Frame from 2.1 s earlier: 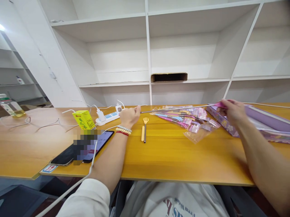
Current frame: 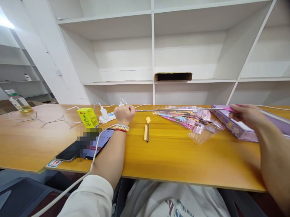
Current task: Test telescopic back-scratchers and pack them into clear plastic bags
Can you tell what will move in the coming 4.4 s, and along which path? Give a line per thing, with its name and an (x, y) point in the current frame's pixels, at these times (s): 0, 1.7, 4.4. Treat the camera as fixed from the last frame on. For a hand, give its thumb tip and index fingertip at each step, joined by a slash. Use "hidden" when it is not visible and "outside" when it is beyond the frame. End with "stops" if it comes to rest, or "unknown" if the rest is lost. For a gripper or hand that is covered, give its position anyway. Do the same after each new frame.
pink telescopic back-scratcher: (181, 110) (194, 104) (190, 120)
left hand: (132, 106)/(132, 110) (134, 107)/(136, 106) (179, 124)/(177, 125)
right hand: (228, 105)/(229, 111) (267, 100)/(267, 105) unknown

